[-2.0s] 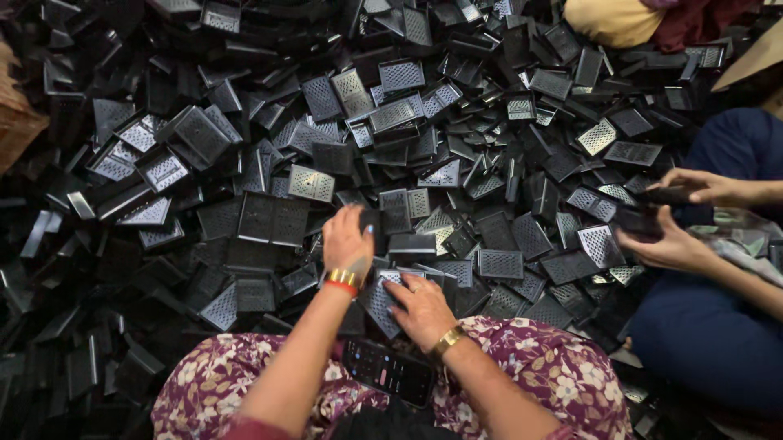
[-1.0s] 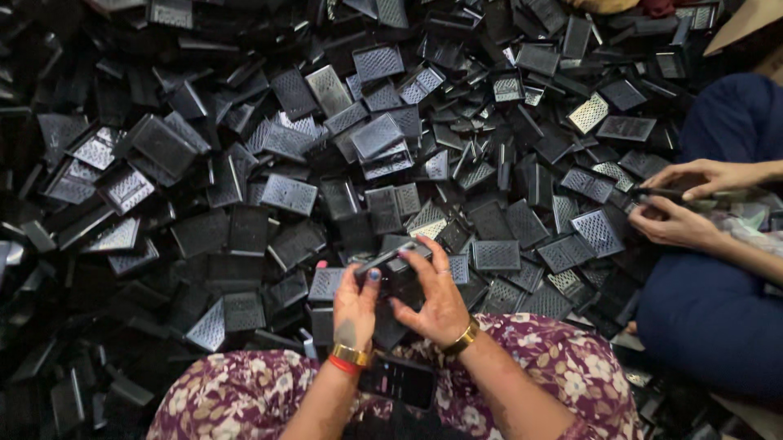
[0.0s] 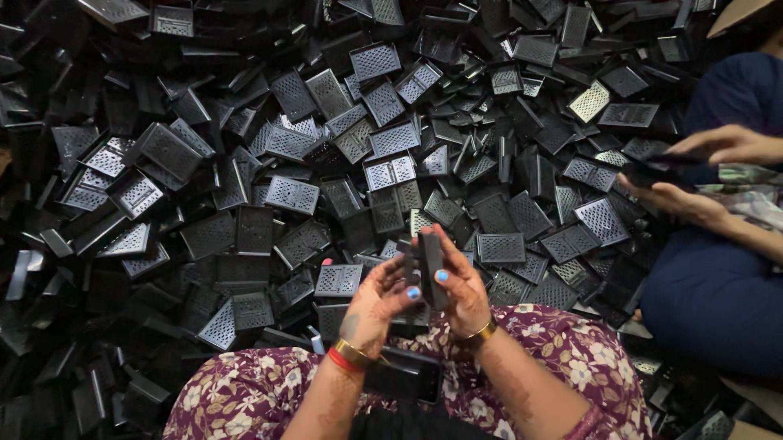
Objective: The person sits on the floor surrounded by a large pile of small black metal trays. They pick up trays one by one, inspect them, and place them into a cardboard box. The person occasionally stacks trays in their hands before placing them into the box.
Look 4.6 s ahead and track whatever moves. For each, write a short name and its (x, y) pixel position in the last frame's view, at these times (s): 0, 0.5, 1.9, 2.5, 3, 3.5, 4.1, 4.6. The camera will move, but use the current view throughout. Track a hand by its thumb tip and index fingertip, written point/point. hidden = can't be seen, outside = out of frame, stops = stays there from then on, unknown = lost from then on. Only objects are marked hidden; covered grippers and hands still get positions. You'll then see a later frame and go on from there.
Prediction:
black perforated tray case: (429, 269) (416, 266) (384, 266) (425, 252) (398, 268) (392, 266) (385, 268) (388, 272)
left hand: (415, 294)/(405, 255) (418, 289)/(401, 247) (387, 276)/(348, 253) (392, 283)/(348, 233) (396, 286)/(362, 232) (397, 285)/(359, 237) (382, 271)/(358, 244) (373, 277)/(347, 258)
right hand: (439, 279)/(432, 230) (426, 285)/(420, 240) (410, 289)/(402, 258) (436, 281)/(441, 242) (417, 290)/(407, 256) (414, 289)/(403, 256) (402, 297)/(405, 266) (415, 274)/(411, 255)

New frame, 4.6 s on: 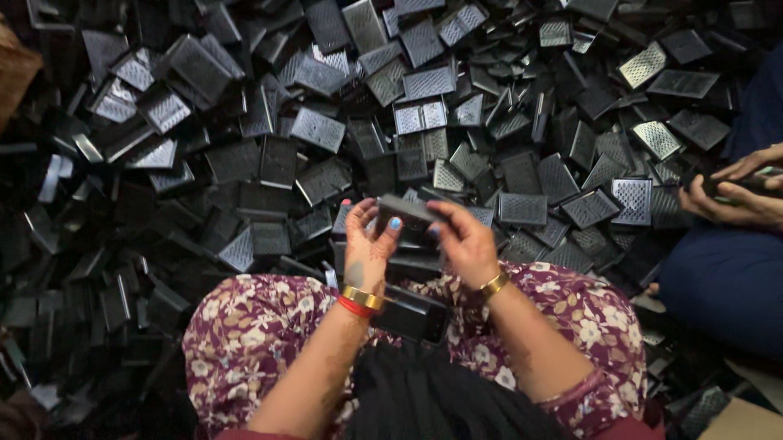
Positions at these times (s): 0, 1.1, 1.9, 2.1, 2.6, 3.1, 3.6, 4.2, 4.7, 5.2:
black perforated tray case: (410, 221) (434, 214) (425, 235) (439, 222) (507, 207) (516, 213) (462, 194) hidden hidden hidden
stack of black tray cases: hidden (371, 252) (365, 245) (367, 222) (403, 234) (396, 200) (431, 224) (495, 285) (543, 413) (522, 371)
left hand: (394, 224)/(370, 203) (365, 268)/(361, 238) (369, 267)/(357, 231) (368, 242)/(357, 209) (397, 264)/(388, 213) (368, 189)/(392, 179) (408, 211)/(418, 182) (481, 331)/(478, 238) (518, 376)/(552, 414) (514, 281)/(539, 287)
right hand: (436, 226)/(435, 207) (454, 202)/(448, 193) (429, 250)/(438, 213) (442, 236)/(450, 205) (509, 208)/(514, 192) (517, 207)/(514, 202) (455, 203)/(464, 184) (489, 341)/(549, 257) outside/(594, 403) outside/(610, 404)

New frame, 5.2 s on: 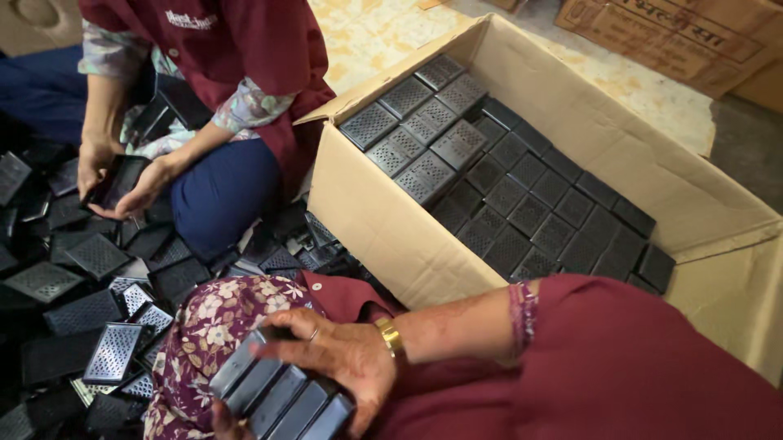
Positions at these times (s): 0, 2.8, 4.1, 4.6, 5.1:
stack of black tray cases: (279, 394) (488, 211) (474, 197) hidden hidden
left hand: (194, 389)/(219, 348) outside unknown
right hand: outside/(270, 350) (483, 205)/(482, 204) (479, 184)/(482, 176) (511, 194)/(519, 209) (511, 204)/(508, 240)

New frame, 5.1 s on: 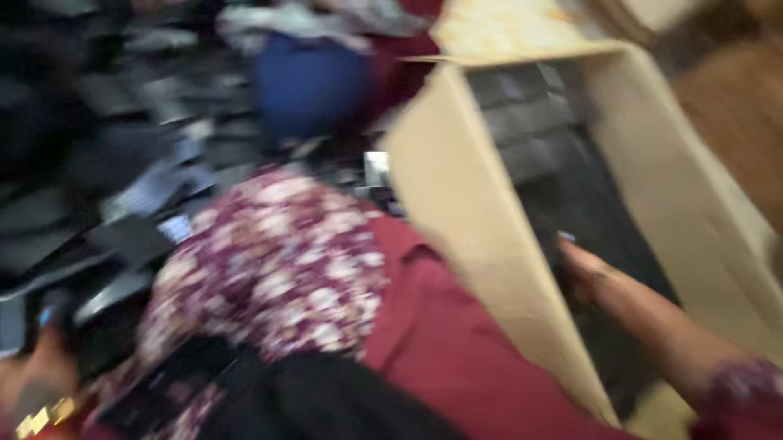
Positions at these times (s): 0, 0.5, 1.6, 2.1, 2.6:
black closed tray case: (31, 320) outside (136, 283) (626, 226) (524, 208)
left hand: (30, 324)/outside outside (42, 351)/(51, 329) unknown
right hand: (555, 238)/(532, 270) (397, 180)/(392, 153) (170, 286)/(173, 235) (638, 207)/(620, 187) (532, 197)/(534, 188)

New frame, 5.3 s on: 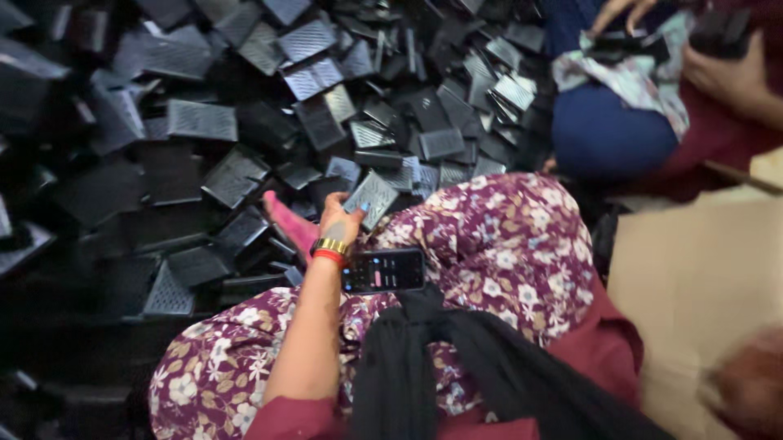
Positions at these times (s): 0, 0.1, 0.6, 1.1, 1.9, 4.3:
black perforated tray case: (369, 199) (337, 169) (276, 175) (286, 178) (263, 188) (442, 259)
black tray case: hidden hidden hidden (391, 183) (349, 185) hidden
left hand: (364, 201)/(340, 185) (330, 186)/(320, 175) (272, 184)/(271, 169) (286, 183)/(275, 174) (256, 195)/(251, 187) (444, 277)/(449, 226)
right hand: (696, 313)/(705, 279) (605, 273)/(599, 245) (400, 183)/(400, 165) (387, 166)/(380, 134) (364, 202)/(356, 175) (710, 431)/(734, 367)

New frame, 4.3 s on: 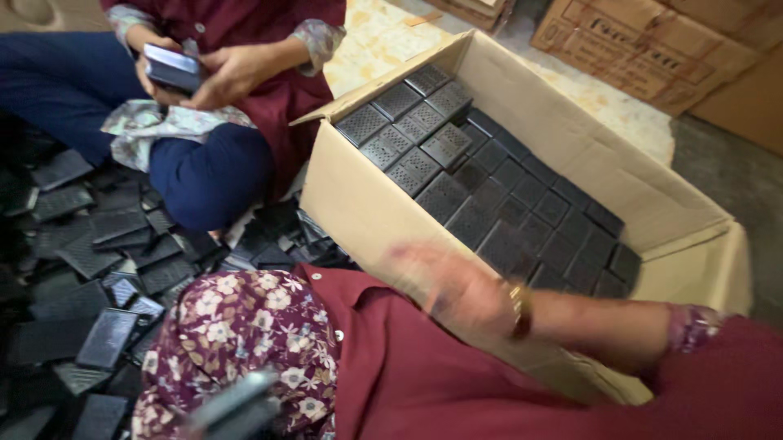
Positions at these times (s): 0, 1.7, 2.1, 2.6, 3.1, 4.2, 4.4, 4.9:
small black tray: hidden hidden hidden hidden (60, 360) outside outside outside
right hand: (449, 302)/(419, 244) (557, 214)/(561, 214) (279, 305)/(246, 288) outside (52, 372)/(45, 349) outside outside outside

